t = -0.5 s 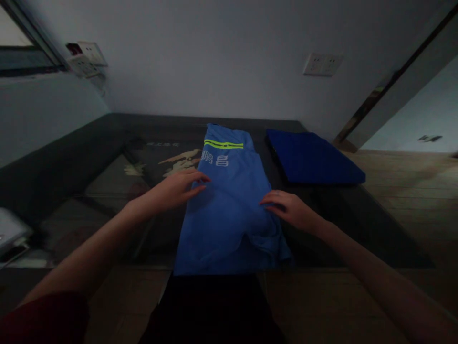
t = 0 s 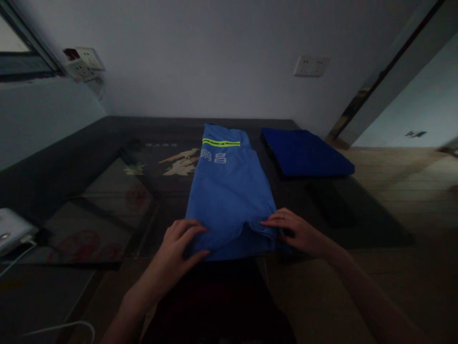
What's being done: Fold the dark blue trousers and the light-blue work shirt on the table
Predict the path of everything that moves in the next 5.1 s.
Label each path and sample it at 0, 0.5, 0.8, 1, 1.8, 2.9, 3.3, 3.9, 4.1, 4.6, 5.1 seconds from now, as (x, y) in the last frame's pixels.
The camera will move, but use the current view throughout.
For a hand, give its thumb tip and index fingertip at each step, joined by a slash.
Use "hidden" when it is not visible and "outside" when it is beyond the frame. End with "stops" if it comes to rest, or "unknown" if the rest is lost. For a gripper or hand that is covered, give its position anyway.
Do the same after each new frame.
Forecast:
light-blue work shirt: (230, 191) (230, 192) (230, 193) (232, 192) (232, 195) (231, 197) (230, 198) (232, 200) (232, 200) (232, 200) (229, 215)
left hand: (205, 246)/(207, 231) (201, 255)/(206, 237) (192, 249)/(204, 230) (189, 248)/(203, 230) (184, 253)/(202, 236) (183, 254)/(202, 241) (177, 264)/(203, 248) (185, 254)/(195, 231) (182, 227)/(182, 228) (192, 232)/(186, 238) (180, 269)/(176, 273)
right hand: (277, 234)/(261, 225) (285, 223)/(274, 220) (282, 220)/(263, 215) (289, 215)/(270, 213) (281, 240)/(262, 235) (281, 250)/(266, 242) (283, 259)/(266, 250) (285, 273)/(273, 252) (297, 240)/(288, 233) (273, 227)/(283, 231) (278, 258)/(286, 262)

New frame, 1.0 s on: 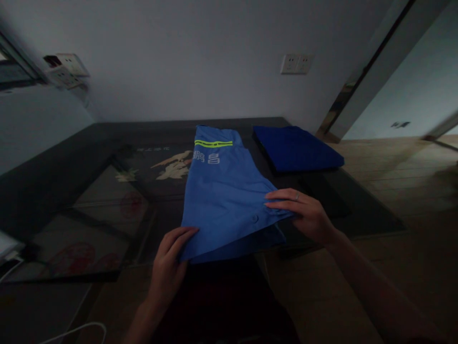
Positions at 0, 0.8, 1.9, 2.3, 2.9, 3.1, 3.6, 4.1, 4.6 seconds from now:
light-blue work shirt: (225, 191) (226, 194) (225, 196) (225, 197) (225, 199) (226, 199) (226, 199) (224, 214) (222, 216)
left hand: (185, 249)/(198, 231) (180, 256)/(198, 237) (179, 256)/(198, 242) (173, 268)/(200, 249) (181, 256)/(190, 233) (177, 229)/(177, 230) (188, 233)/(182, 240) (178, 272)/(174, 277) (180, 229)/(177, 236)
right hand: (282, 210)/(263, 209) (276, 234)/(257, 231) (277, 244)/(261, 238) (279, 253)/(262, 246) (282, 266)/(268, 247) (290, 233)/(283, 227) (268, 222)/(278, 226) (274, 252)/(283, 256) (267, 211)/(274, 215)

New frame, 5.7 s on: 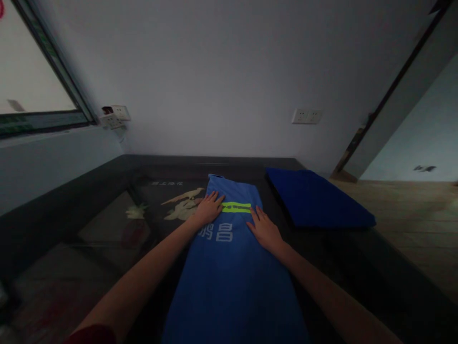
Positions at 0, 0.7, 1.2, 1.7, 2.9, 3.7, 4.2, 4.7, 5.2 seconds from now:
light-blue work shirt: (233, 268) (235, 251) (228, 235) (224, 238) stops
left hand: (222, 206)/(224, 197) (211, 186)/(211, 183) (215, 182)/(208, 177) (215, 181)/(212, 174) (210, 174)/(212, 174) (215, 175)/(213, 175) (214, 174)/(214, 174) (215, 173)/(217, 174) (218, 175)/(216, 177)
right hand: (247, 222)/(251, 209) (243, 200)/(245, 199) (221, 171)/(219, 171) (217, 176)/(215, 174) (216, 176)/(217, 177) (217, 179)/(217, 176) (215, 178)/(217, 174) (219, 177)/(218, 176) (220, 176)/(220, 174)

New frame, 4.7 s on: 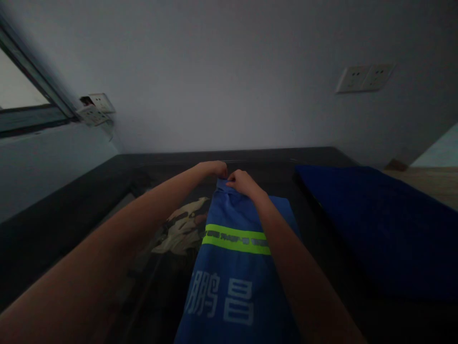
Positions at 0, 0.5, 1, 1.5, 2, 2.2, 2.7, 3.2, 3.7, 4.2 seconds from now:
left hand: (222, 179)/(225, 179) (226, 184)/(224, 185) (227, 187)/(226, 185) (231, 183)/(227, 183) (232, 179)/(229, 180) (231, 178)/(227, 182) (232, 175)/(230, 178) (232, 181)/(228, 178) stops
right hand: (227, 185)/(226, 183) (228, 184)/(228, 180) (234, 182)/(237, 183) (235, 185)/(235, 181) (232, 185)/(235, 182) (231, 181)/(236, 185) (233, 188)/(233, 183) (234, 185)/(235, 182) (238, 185)/(240, 184) (235, 186)/(238, 187)

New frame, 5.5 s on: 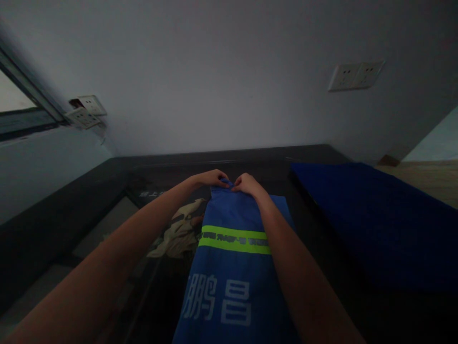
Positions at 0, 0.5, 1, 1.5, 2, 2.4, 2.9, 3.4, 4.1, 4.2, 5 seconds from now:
light-blue work shirt: (235, 282) (234, 282) (235, 283) (233, 282) (235, 273) (246, 277) (246, 290) (248, 281) stops
left hand: (228, 188)/(228, 187) (227, 185)/(227, 185) (227, 179)/(222, 182) (220, 189)/(215, 191) (213, 189)/(210, 183) (212, 188)/(207, 174) (208, 205)/(202, 207) (209, 199)/(206, 197) (229, 260)/(236, 236) (227, 261)/(235, 236) outside
right hand: (232, 192)/(233, 188) (232, 190)/(232, 186) (232, 189)/(233, 188) (232, 188)/(233, 186) (229, 188)/(231, 186) (257, 182)/(261, 179) (277, 223)/(284, 227) (275, 206)/(276, 201) (261, 254)/(257, 229) (263, 257)/(258, 231) outside

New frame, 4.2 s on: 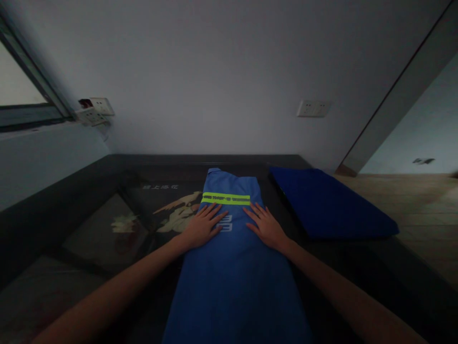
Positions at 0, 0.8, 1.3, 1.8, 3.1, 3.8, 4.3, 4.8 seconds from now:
light-blue work shirt: (233, 260) (233, 260) (233, 260) (232, 266) (275, 269) (244, 257) (242, 262) (242, 262)
left hand: (222, 228)/(227, 213) (204, 302)/(222, 287) outside outside (147, 275)/(175, 242) (206, 205)/(205, 202) (207, 203)/(204, 201) (207, 200)/(205, 197)
right hand: (246, 225)/(243, 210) (270, 278)/(253, 263) outside outside (375, 280)/(337, 242) (258, 209)/(257, 208) (263, 204)/(263, 210) (264, 205)/(266, 207)

